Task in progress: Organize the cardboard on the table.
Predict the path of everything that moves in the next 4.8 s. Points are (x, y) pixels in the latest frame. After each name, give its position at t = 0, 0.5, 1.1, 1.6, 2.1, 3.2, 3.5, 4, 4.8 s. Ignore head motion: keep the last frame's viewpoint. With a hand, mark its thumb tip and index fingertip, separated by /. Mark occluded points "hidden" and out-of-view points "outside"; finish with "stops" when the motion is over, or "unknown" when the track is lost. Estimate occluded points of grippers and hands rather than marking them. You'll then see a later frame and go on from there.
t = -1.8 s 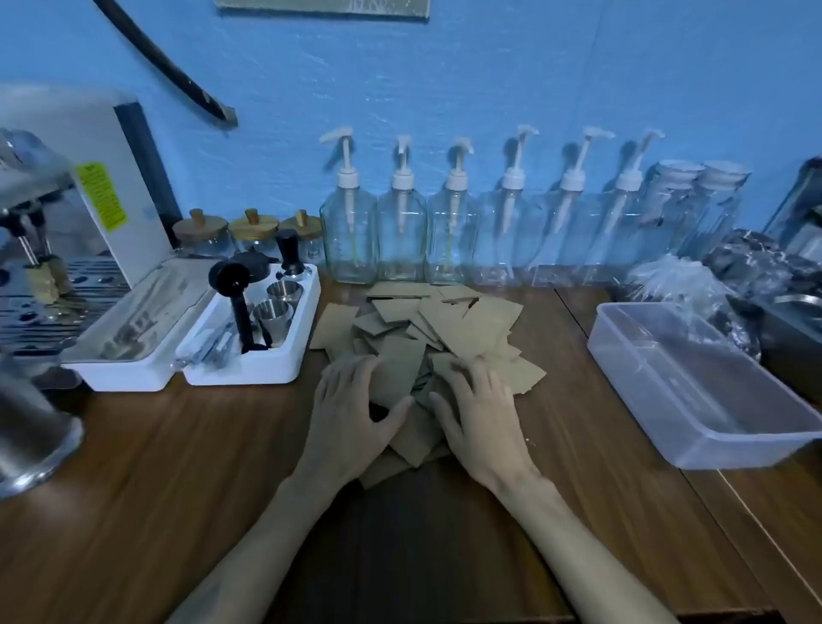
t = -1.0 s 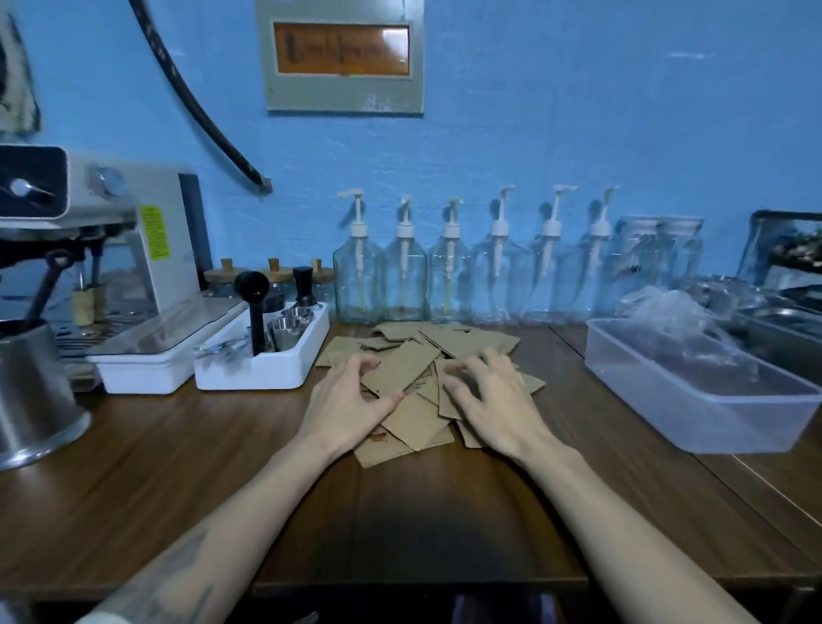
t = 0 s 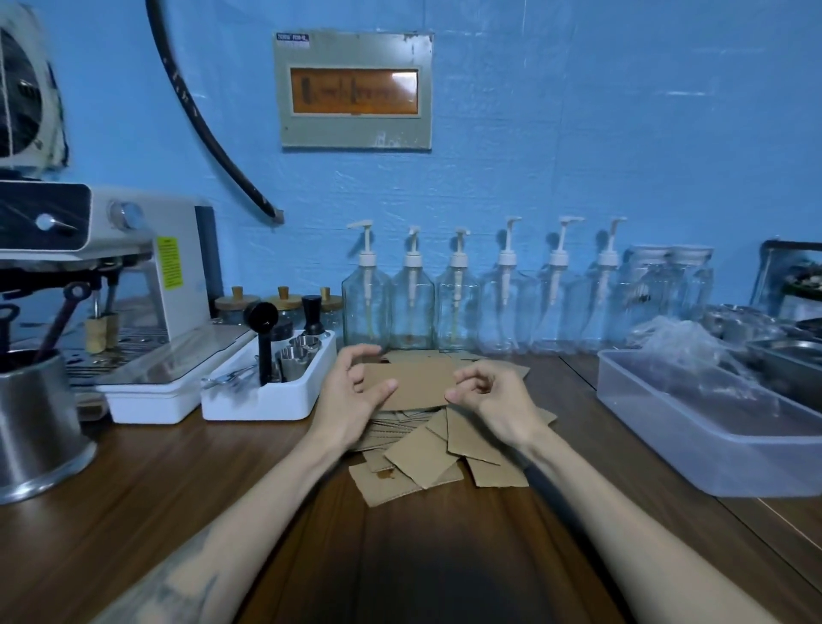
stack of brown cardboard sleeves: (411, 383) (392, 384) (391, 386) (395, 384) (399, 392) (404, 387) (400, 387) (401, 387) (414, 400)
brown cardboard sleeve: (471, 437) (469, 435) (466, 438) (472, 427) (419, 402) hidden hidden hidden hidden
brown cardboard sleeve: (497, 473) (497, 473) (497, 473) (497, 473) (497, 473) (489, 457) (496, 439) (479, 393) (415, 401)
left hand: (396, 384)/(384, 353) (366, 374)/(366, 361) (371, 390)/(374, 364) (370, 375)/(376, 359) (396, 397)/(393, 370) (381, 389)/(385, 366) (377, 389)/(381, 365) (375, 385)/(382, 364) (394, 399)/(399, 372)
right hand: (449, 397)/(453, 384) (461, 414)/(458, 394) (453, 427)/(447, 380) (481, 382)/(479, 378) (446, 390)/(446, 368) (450, 430)/(475, 395) (468, 429)/(476, 376) (483, 367)/(490, 351) (438, 400)/(440, 347)

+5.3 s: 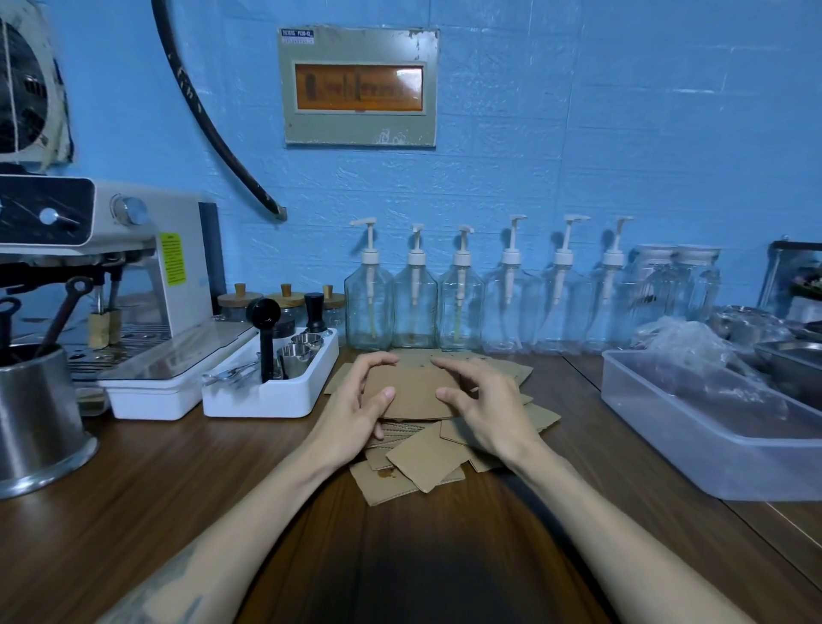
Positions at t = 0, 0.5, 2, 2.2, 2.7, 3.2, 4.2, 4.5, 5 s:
stack of brown cardboard sleeves: (411, 392) (410, 394) (388, 387) (411, 398) (410, 390) (409, 396) (402, 390) (390, 384) (392, 391)
brown cardboard sleeve: (462, 434) (484, 442) (434, 397) (421, 404) hidden hidden hidden hidden hidden
brown cardboard sleeve: (428, 457) (428, 457) (428, 457) (428, 457) (428, 457) (428, 457) (437, 459) (435, 417) (454, 378)
left hand: (390, 386)/(399, 361) (386, 386)/(396, 366) (392, 377)/(392, 362) (405, 407)/(396, 367) (394, 388)/(393, 358) (392, 395)/(397, 364) (385, 393)/(386, 360) stops
right hand: (437, 390)/(433, 357) (448, 402)/(446, 360) (465, 386)/(476, 370) (447, 409)/(457, 362) (435, 395)/(426, 353) (435, 403)/(425, 361) (430, 465)/(429, 423) (428, 401)/(424, 390) (464, 373)/(485, 312)

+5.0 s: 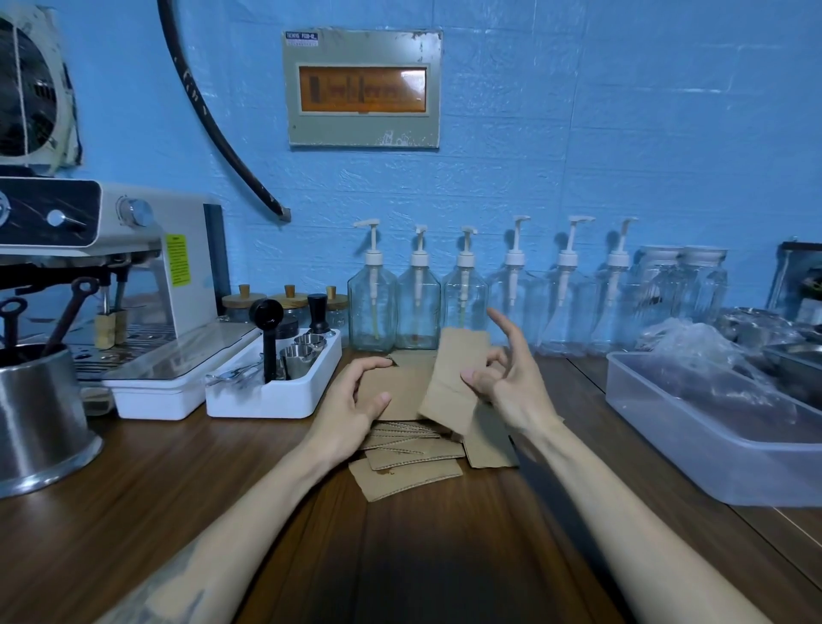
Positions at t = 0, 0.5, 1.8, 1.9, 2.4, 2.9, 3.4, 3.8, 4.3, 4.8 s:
stack of brown cardboard sleeves: (394, 392) (411, 398) (419, 416) (420, 416) (407, 382) (409, 391) (410, 391) (401, 391) (407, 395) (411, 392)
brown cardboard sleeve: (455, 380) (415, 399) hidden hidden hidden hidden hidden hidden hidden hidden
brown cardboard sleeve: hidden hidden hidden hidden (470, 370) (474, 376) (485, 350) (420, 388) hidden hidden
left hand: (387, 393)/(390, 363) (401, 401)/(399, 366) (408, 419)/(412, 384) (407, 417)/(412, 382) (388, 386)/(389, 355) (390, 392)/(399, 365) (391, 393)/(398, 365) (407, 413)/(390, 364) (395, 393)/(392, 366) (401, 399)/(400, 368)
right hand: (466, 374)/(487, 313) (432, 395)/(448, 389) (436, 419)/(427, 384) (436, 405)/(429, 377) (469, 379)/(471, 365) (471, 395)/(480, 367) (500, 361)/(498, 337) (440, 383)/(432, 360) (420, 396)/(433, 343) (420, 399)/(426, 370)

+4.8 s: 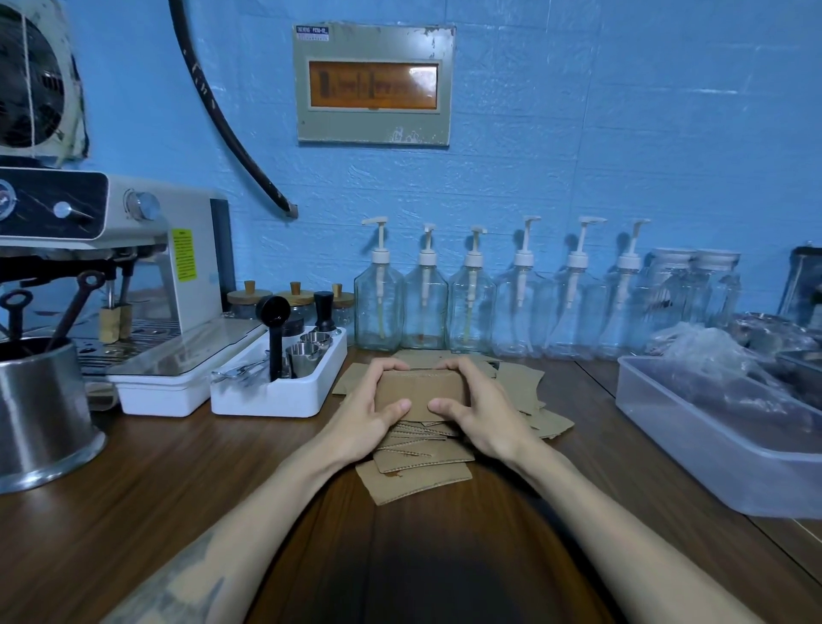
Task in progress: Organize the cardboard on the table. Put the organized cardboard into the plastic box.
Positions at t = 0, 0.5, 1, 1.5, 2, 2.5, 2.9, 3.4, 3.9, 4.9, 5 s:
stack of brown cardboard sleeves: (420, 394) (415, 386) (422, 403) (420, 407) (413, 412) (439, 418) (460, 470) (450, 467) (456, 473) (759, 370) (759, 370)
brown cardboard sleeve: (518, 450) (518, 450) (523, 455) (510, 401) (421, 421) hidden hidden hidden hidden hidden hidden
left hand: (410, 400)/(409, 369) (395, 391)/(394, 359) (404, 405)/(403, 374) (403, 411)/(401, 376) (418, 425)/(408, 378) (423, 415)/(428, 374) (454, 468)/(454, 416) (444, 462)/(447, 421) (448, 463)/(448, 430) (773, 463)/(778, 444) (787, 468)/(780, 447)
right hand: (428, 400)/(435, 371) (497, 396)/(496, 378) (494, 446)/(534, 418) (522, 382)/(518, 365) (430, 415)/(419, 383) (453, 420)/(453, 369) (464, 467)/(462, 422) (464, 457)/(454, 419) (461, 460)/(454, 431) (771, 368)/(778, 355) (773, 372)/(780, 357)

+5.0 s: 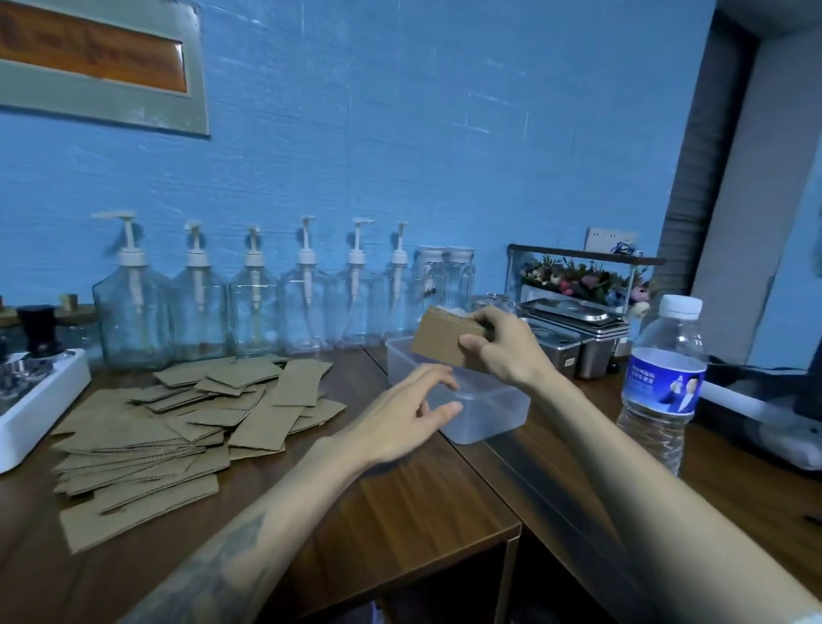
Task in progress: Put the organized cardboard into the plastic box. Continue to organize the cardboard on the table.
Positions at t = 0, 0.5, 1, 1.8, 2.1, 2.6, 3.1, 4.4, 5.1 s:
stack of brown cardboard sleeves: (447, 337) (421, 356) (410, 385) (408, 380) (406, 377) (405, 377) (383, 379) stops
clear plastic box: (473, 399) (440, 419) (430, 422) (429, 422) (429, 420) (420, 414) stops
left hand: (460, 405)/(460, 391) (399, 401)/(389, 427) (376, 386)/(370, 365) (374, 387)/(370, 370) (374, 389)/(372, 371) (359, 379)/(355, 367) (224, 381)/(219, 361) (175, 405)/(175, 392) (166, 402)/(153, 370)
right hand: (461, 337)/(465, 326) (431, 353)/(436, 343) (414, 379)/(415, 370) (415, 375)/(410, 353) (411, 381)/(415, 351) (400, 362)/(410, 336) (288, 350)/(302, 322) (222, 394)/(208, 373) (217, 379)/(200, 364)

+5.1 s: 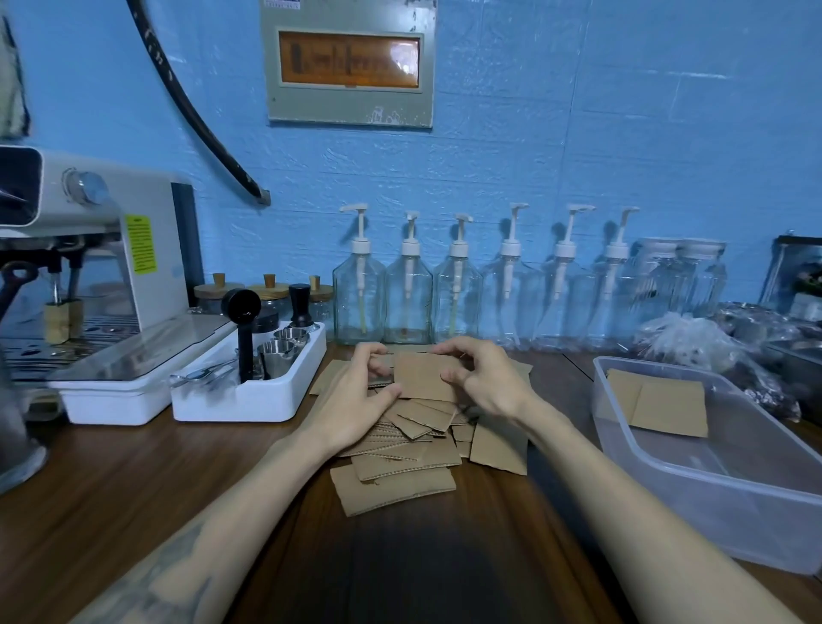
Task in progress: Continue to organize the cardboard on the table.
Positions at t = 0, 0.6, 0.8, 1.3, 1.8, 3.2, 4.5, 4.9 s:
small bunch of brown cardboard sleeves: (425, 377) (420, 339) (421, 337) (400, 378) (375, 360) (386, 367) (355, 363) (350, 362)
brown cardboard sleeve: hidden hidden hidden hidden (438, 367) (402, 366) hidden hidden
left hand: (401, 384)/(390, 351) (406, 368)/(399, 358) (397, 358)/(397, 353) (373, 377)/(369, 363) (347, 369)/(342, 348) (351, 371)/(359, 346) (329, 355)/(336, 334) (327, 357)/(330, 336)
right hand: (441, 369)/(428, 352) (432, 345)/(449, 320) (427, 352)/(451, 303) (455, 352)/(449, 359) (421, 371)/(441, 349) (441, 359)/(443, 355) (411, 388)/(418, 371) (418, 377)/(426, 382)

